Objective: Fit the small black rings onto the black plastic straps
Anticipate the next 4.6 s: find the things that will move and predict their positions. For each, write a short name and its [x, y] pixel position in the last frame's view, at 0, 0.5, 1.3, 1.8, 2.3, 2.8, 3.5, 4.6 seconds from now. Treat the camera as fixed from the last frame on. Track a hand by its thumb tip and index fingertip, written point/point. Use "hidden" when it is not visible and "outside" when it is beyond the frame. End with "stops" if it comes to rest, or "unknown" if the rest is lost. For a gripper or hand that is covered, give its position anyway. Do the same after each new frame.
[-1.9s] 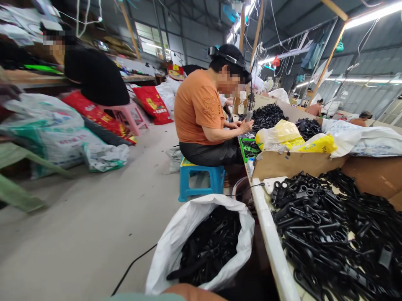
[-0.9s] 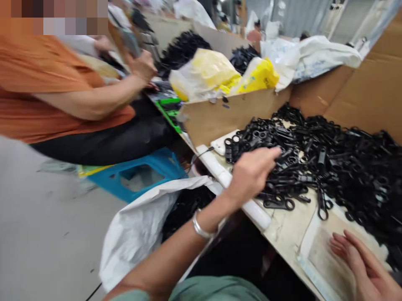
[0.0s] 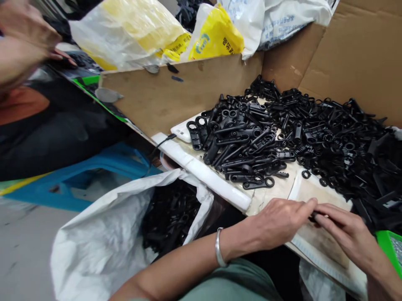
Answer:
black plastic strap: [313, 217] [286, 204] [290, 199] [293, 204] [298, 206] [296, 211] hidden hidden
small black ring: hidden [309, 177] [310, 202] [301, 199] [304, 202] [300, 211] hidden hidden
small black ring: hidden hidden hidden hidden hidden hidden [321, 185] [306, 190]
left hand: [307, 221]/[315, 208] [296, 209]/[298, 190] [297, 213]/[300, 192] [302, 218]/[309, 196] [300, 217]/[309, 203] [298, 218]/[305, 205] [252, 150]/[260, 141] [327, 114]/[324, 114]
right hand: [320, 216]/[310, 210] [307, 180]/[303, 175] [309, 204]/[308, 203] [304, 206]/[302, 195] [303, 207]/[302, 197] [299, 216]/[285, 218] [323, 186]/[318, 180] [307, 194]/[302, 192]

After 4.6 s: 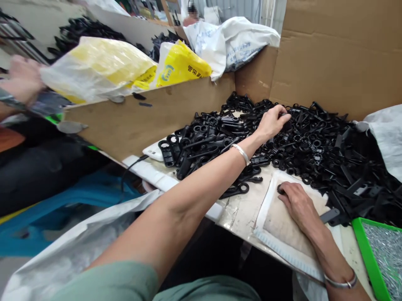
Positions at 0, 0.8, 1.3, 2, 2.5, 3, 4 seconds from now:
small black ring: [281, 190] [295, 193] [302, 185] [288, 188] [280, 208] hidden hidden
black plastic strap: [283, 115] [286, 148] [280, 182] [282, 196] [275, 208] hidden hidden
black plastic strap: hidden [263, 188] [263, 188] [263, 188] [263, 188] [261, 195] [258, 209]
left hand: [287, 116]/[286, 117] [289, 131]/[291, 132] [287, 186]/[287, 164] [285, 202]/[297, 192] [282, 220]/[288, 204] unknown
right hand: [282, 194]/[278, 193] [296, 197]/[292, 190] [303, 194]/[304, 181] [290, 194]/[288, 182] [290, 220]/[288, 205] [277, 198]/[275, 190] [284, 191]/[282, 184]

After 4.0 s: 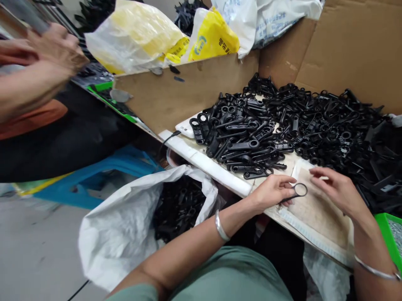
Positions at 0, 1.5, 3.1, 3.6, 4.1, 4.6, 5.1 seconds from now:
left hand: [301, 193]/[301, 186] [291, 199]/[302, 187] unknown
right hand: [311, 178]/[307, 172] [302, 192]/[298, 182] unknown

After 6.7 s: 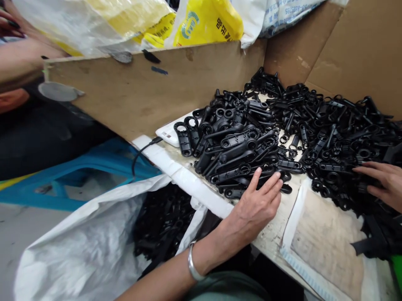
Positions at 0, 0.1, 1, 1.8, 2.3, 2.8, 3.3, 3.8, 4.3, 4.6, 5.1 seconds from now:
black plastic strap: hidden hidden hidden hidden [321, 219] [301, 218] [304, 223] [311, 227] [313, 232] [309, 231] [307, 236]
small black ring: hidden hidden hidden hidden [341, 228] [329, 228] [325, 228] [326, 229] [324, 227] [319, 225] [317, 237]
left hand: [273, 200]/[279, 194] [272, 201]/[279, 194] [275, 202]/[279, 194] [276, 202]/[279, 194] [304, 235]/[307, 214] [305, 232]/[306, 218] [307, 246]/[307, 212] [312, 247]/[316, 214] [323, 257]/[330, 226] [320, 255]/[329, 225] [320, 247]/[323, 240]
right hand: [366, 183]/[354, 169] [371, 175]/[357, 166] [353, 161]/[342, 159] [301, 143]/[301, 137] [340, 224]/[324, 213] [340, 227]/[333, 224] [337, 229]/[323, 223] [328, 233]/[318, 219] [326, 232]/[326, 220] [322, 232]/[320, 220] [327, 253]/[323, 229]

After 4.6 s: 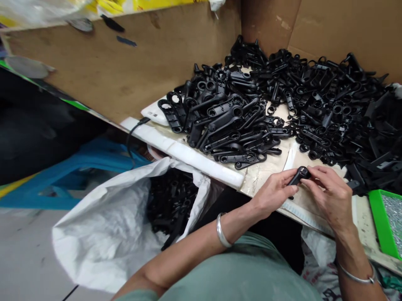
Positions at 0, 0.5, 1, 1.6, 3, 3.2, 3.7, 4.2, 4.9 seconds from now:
black plastic strap: hidden hidden hidden hidden [298, 152] [300, 159] [305, 157] [303, 177] hidden
small black ring: hidden hidden hidden [338, 162] hidden [316, 152] [313, 153] [308, 175] hidden
left hand: [304, 191]/[312, 171] [304, 186]/[308, 183] [284, 179]/[298, 169] [254, 127]/[258, 117] [307, 143]/[308, 138] [307, 158]/[313, 143] [308, 170]/[321, 157] [303, 179]/[313, 173] [218, 101]/[231, 95]
right hand: [307, 177]/[305, 169] [310, 190]/[307, 174] [305, 179]/[298, 170] [336, 166]/[333, 159] unknown

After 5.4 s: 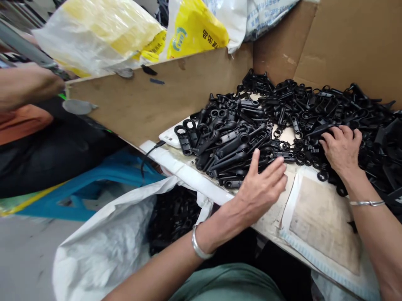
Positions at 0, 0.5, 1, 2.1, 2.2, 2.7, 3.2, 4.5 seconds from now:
black plastic strap: hidden hidden hidden [355, 155] [320, 182] [298, 211] [298, 219] [300, 217]
small black ring: hidden hidden hidden hidden hidden [334, 182] [322, 200] [305, 210]
left hand: [282, 183]/[285, 178] [271, 187]/[275, 185] [267, 188]/[275, 184] [299, 207]/[307, 187] [315, 207]/[313, 181] [309, 206]/[306, 199] [315, 229]/[312, 207] [306, 229]/[313, 213]
right hand: [322, 139]/[321, 138] [302, 155]/[299, 145] [317, 142]/[310, 137] [364, 150]/[362, 148] [337, 176]/[334, 173] [341, 186]/[335, 183] [326, 206]/[321, 205] [305, 217]/[306, 208]

